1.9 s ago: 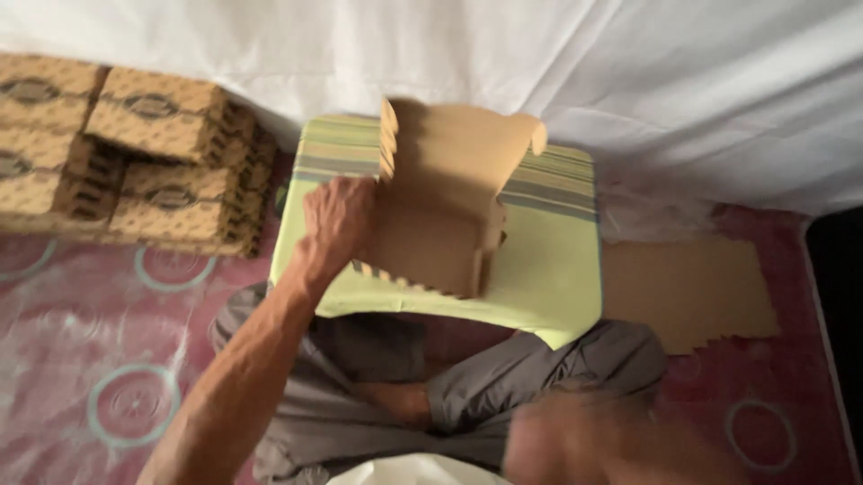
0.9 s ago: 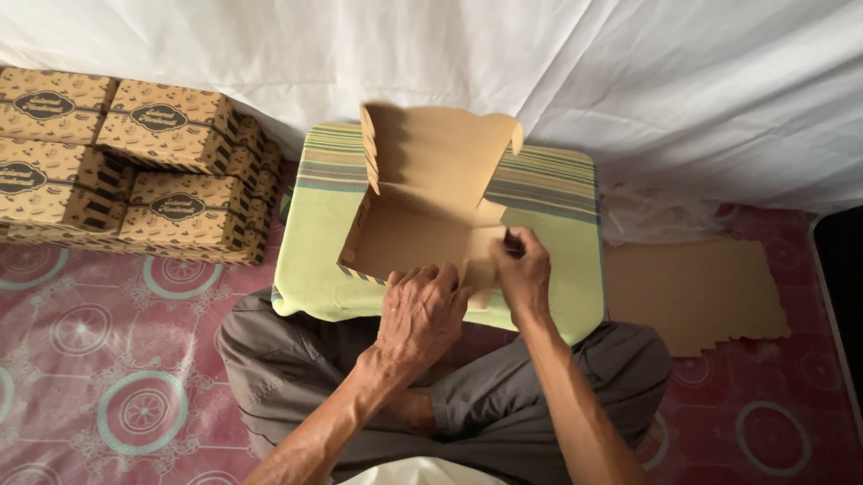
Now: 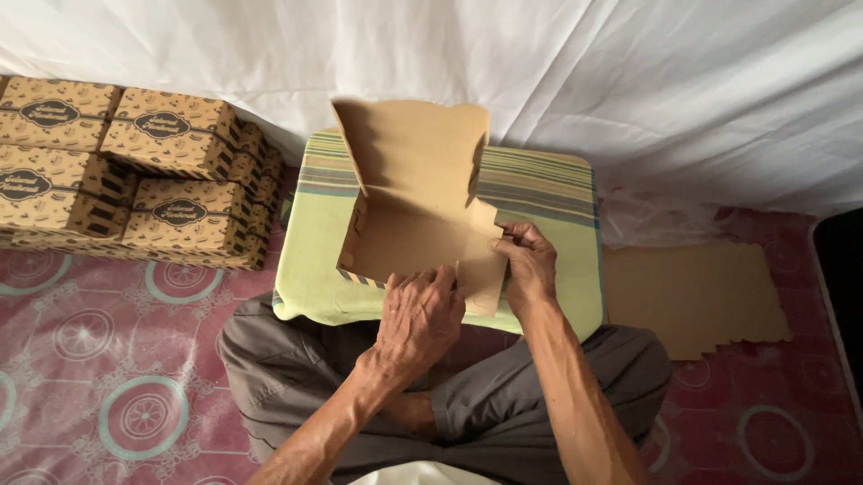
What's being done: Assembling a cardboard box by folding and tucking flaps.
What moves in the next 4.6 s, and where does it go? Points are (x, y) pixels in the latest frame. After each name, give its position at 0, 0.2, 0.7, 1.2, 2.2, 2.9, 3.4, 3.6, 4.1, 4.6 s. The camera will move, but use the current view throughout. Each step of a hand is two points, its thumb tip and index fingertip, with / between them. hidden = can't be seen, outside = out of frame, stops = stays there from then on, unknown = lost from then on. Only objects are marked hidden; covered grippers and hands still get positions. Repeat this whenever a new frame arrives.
left hand: (462, 290)/(450, 290) (463, 290)/(450, 291) (467, 290)/(452, 296) (470, 286)/(451, 295) (468, 285)/(452, 287) (451, 283)/(439, 291) (451, 280)/(440, 290) (452, 278)/(442, 291) (456, 279)/(451, 286) (481, 287)/(476, 289)
right hand: (487, 246)/(499, 226) (489, 249)/(486, 235) (480, 250)/(484, 234) (474, 284)/(478, 279) (470, 288)/(480, 284) (457, 290)/(469, 286) (468, 290)/(476, 287) (468, 291)/(477, 286) (471, 286)/(480, 287) (497, 283)/(496, 290)

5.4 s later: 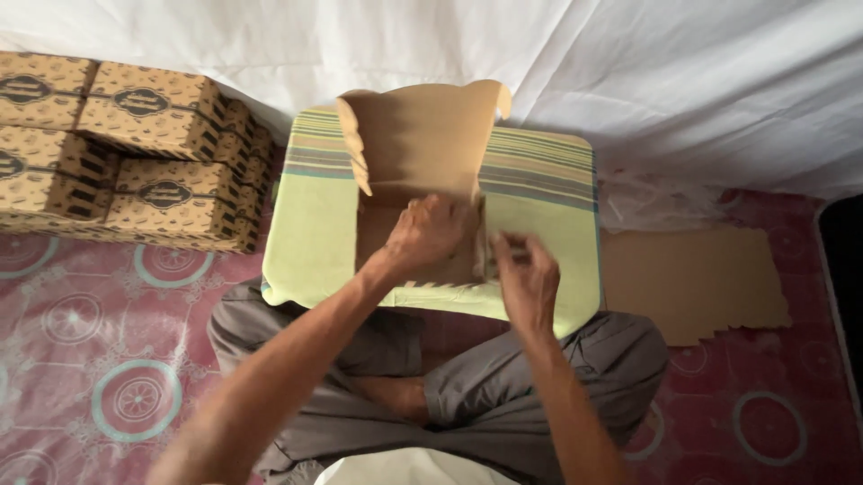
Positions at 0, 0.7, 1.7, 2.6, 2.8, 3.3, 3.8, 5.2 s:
brown printed cardboard box with lid: (421, 189) (414, 190) (410, 207) (406, 210) stops
left hand: (459, 210)/(446, 211) (467, 197)/(460, 193) (459, 226)/(456, 226) (457, 228)/(457, 224) (454, 230)/(452, 226) (452, 228)/(450, 235) (457, 230)/(454, 234) (454, 243)/(453, 245)
right hand: (490, 240)/(496, 243) (484, 227)/(487, 212) (461, 231)/(470, 223) (462, 231)/(472, 224) (463, 235)/(471, 226) (462, 234)/(472, 226) (464, 238)/(473, 228) (468, 247)/(474, 234)

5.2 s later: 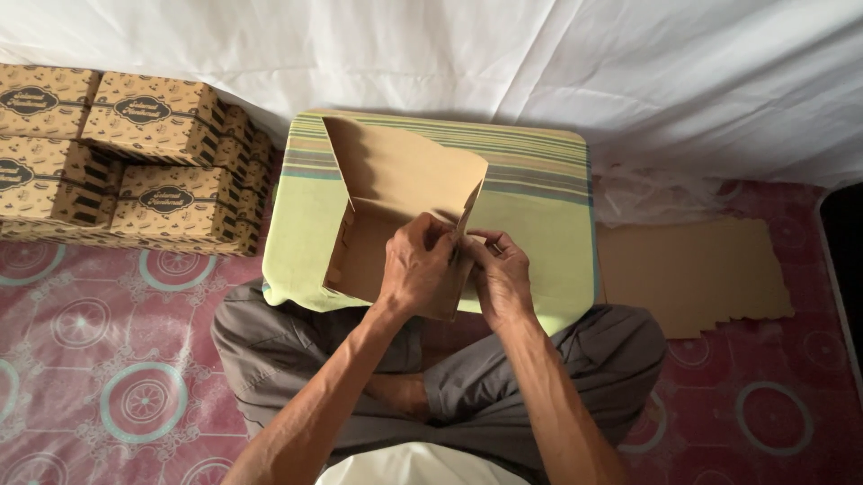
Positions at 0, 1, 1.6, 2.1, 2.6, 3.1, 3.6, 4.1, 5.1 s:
brown printed cardboard box with lid: (401, 214) (405, 216) (405, 213) (405, 214) (400, 215) (405, 210) (410, 215) (449, 224) (448, 230)
left hand: (451, 241)/(450, 243) (454, 252)/(448, 240) (450, 242)/(450, 239) (450, 242)/(450, 243) (444, 237)/(449, 236) (451, 232)/(450, 234) (449, 244)/(440, 248) (392, 243)/(347, 227) (375, 213)/(382, 224)
right hand: (465, 245)/(471, 233) (458, 245)/(457, 235) (460, 248)/(460, 234) (467, 244)/(477, 231) (460, 242)/(473, 230) (482, 240)/(482, 230) (456, 238)/(467, 235) (493, 222)/(501, 228) (504, 217)/(504, 228)

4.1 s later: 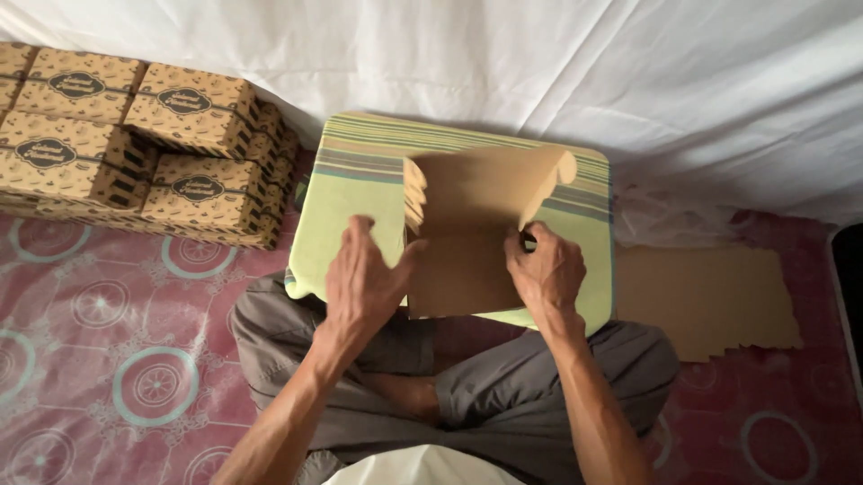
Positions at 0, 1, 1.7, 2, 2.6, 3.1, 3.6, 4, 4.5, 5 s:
brown printed cardboard box with lid: (472, 232) (474, 237) (472, 233) (472, 236) (467, 251) (468, 257) (470, 254) (469, 254) (467, 233) (504, 219)
left hand: (417, 246)/(374, 227) (404, 216)/(411, 227) (444, 212)/(417, 143) (438, 179)/(443, 153) (433, 219)/(430, 208) (483, 215)/(455, 231) (464, 217)/(443, 236) (440, 205)/(426, 227) (415, 217)/(410, 149) (453, 227)/(441, 202)
right hand: (516, 234)/(522, 240) (528, 229)/(526, 240) (533, 223)/(563, 183) (548, 195)/(552, 171) (558, 209)/(527, 216) (536, 229)/(518, 218) (524, 220)/(512, 209) (533, 224)/(524, 211) (534, 249)/(547, 180) (573, 147)/(559, 121)

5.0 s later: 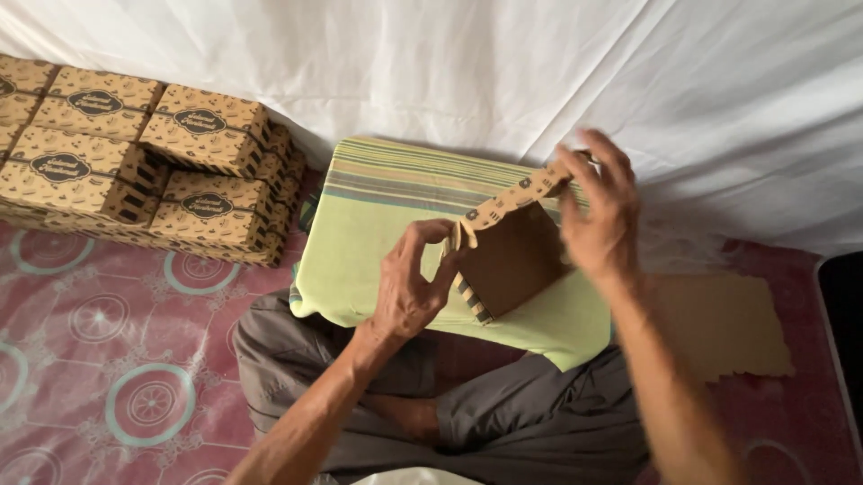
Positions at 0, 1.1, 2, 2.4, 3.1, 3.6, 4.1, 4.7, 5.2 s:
left hand: (460, 252)/(449, 229) (447, 250)/(449, 241) (460, 250)/(456, 244) (462, 250)/(454, 246) (450, 260)/(451, 255) (453, 256)/(456, 255) (460, 261)/(460, 257) stops
right hand: (572, 180)/(560, 157) (480, 248)/(480, 252) (484, 258)/(483, 266) (478, 260)/(489, 272) (474, 259)/(478, 269) (474, 265)/(480, 269) (476, 272)/(483, 270) stops

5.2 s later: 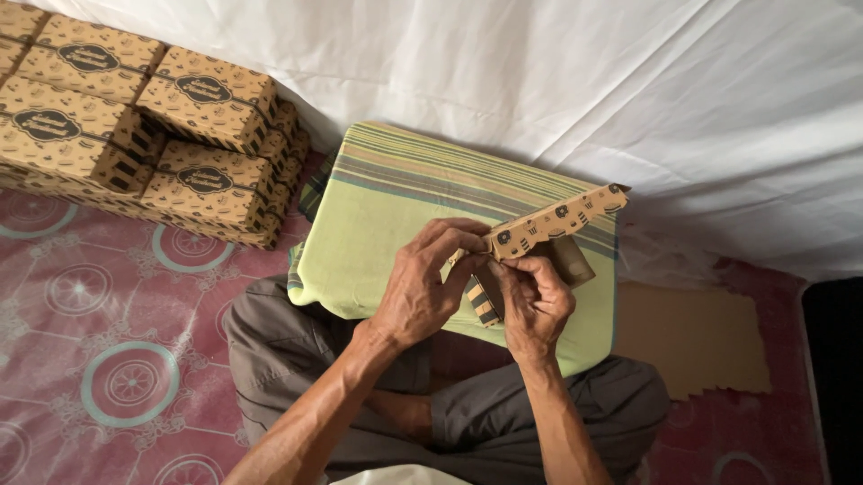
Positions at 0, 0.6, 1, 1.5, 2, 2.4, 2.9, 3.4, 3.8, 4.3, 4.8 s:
brown printed cardboard box with lid: (534, 249) (535, 246) (537, 248) (540, 252) (537, 245) (532, 246) (546, 243) (546, 228) (575, 252) (550, 274) (552, 269)
left hand: (484, 259)/(488, 251) (483, 257)/(487, 250) (486, 259)/(486, 250) (479, 261)/(490, 254) (481, 261)/(489, 258) (488, 270)/(500, 266) (487, 255)/(497, 249) (490, 227)/(488, 215) (521, 231)/(521, 225) (490, 226)/(489, 233) (492, 236)/(493, 210)
right hand: (497, 266)/(502, 268) (505, 264)/(503, 269) (500, 263)/(500, 263) (495, 271)/(497, 266) (508, 269)/(505, 270) (502, 273)/(498, 265) (511, 263)/(511, 267) (498, 214)/(502, 221) (525, 230)/(538, 235) (504, 223)/(506, 232) (507, 229)/(510, 240)

